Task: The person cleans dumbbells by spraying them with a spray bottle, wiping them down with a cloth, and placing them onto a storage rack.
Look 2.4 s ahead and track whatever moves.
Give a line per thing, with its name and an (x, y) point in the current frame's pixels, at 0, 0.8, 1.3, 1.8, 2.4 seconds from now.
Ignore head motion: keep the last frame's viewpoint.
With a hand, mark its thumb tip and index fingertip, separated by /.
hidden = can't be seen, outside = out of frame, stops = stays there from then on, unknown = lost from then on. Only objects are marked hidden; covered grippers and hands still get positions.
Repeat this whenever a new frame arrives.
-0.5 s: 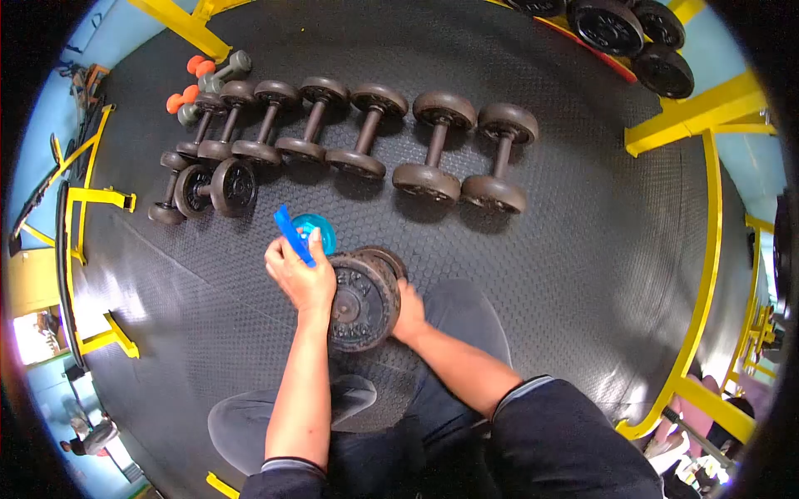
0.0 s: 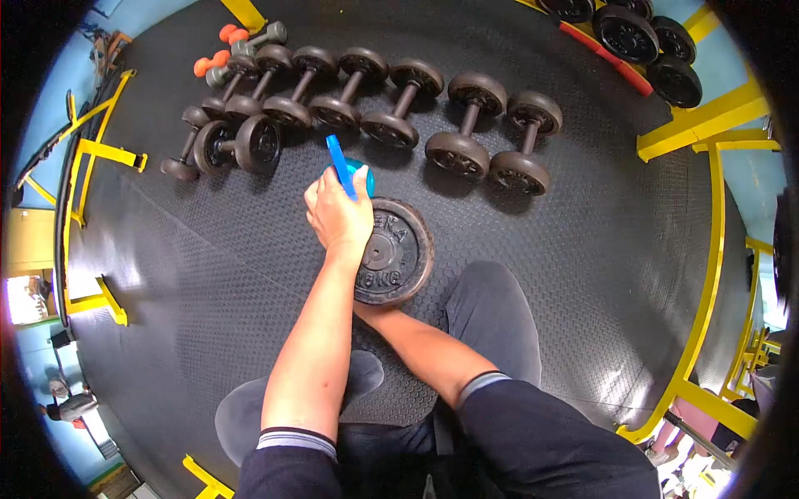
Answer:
blue spray bottle: (351, 176) (337, 170) (348, 173) (261, 152) (320, 327)
blue cloth: hidden hidden (391, 232) (429, 224) (370, 286)
left hand: (362, 173)/(340, 172) (365, 177)/(337, 167) (376, 195)/(352, 169) (289, 148)/(263, 162) (330, 293)/(315, 263)
right hand: (358, 283)/(362, 260) (392, 236)/(381, 214) (393, 188)/(384, 196) (433, 222)/(446, 199) (386, 298)/(367, 261)

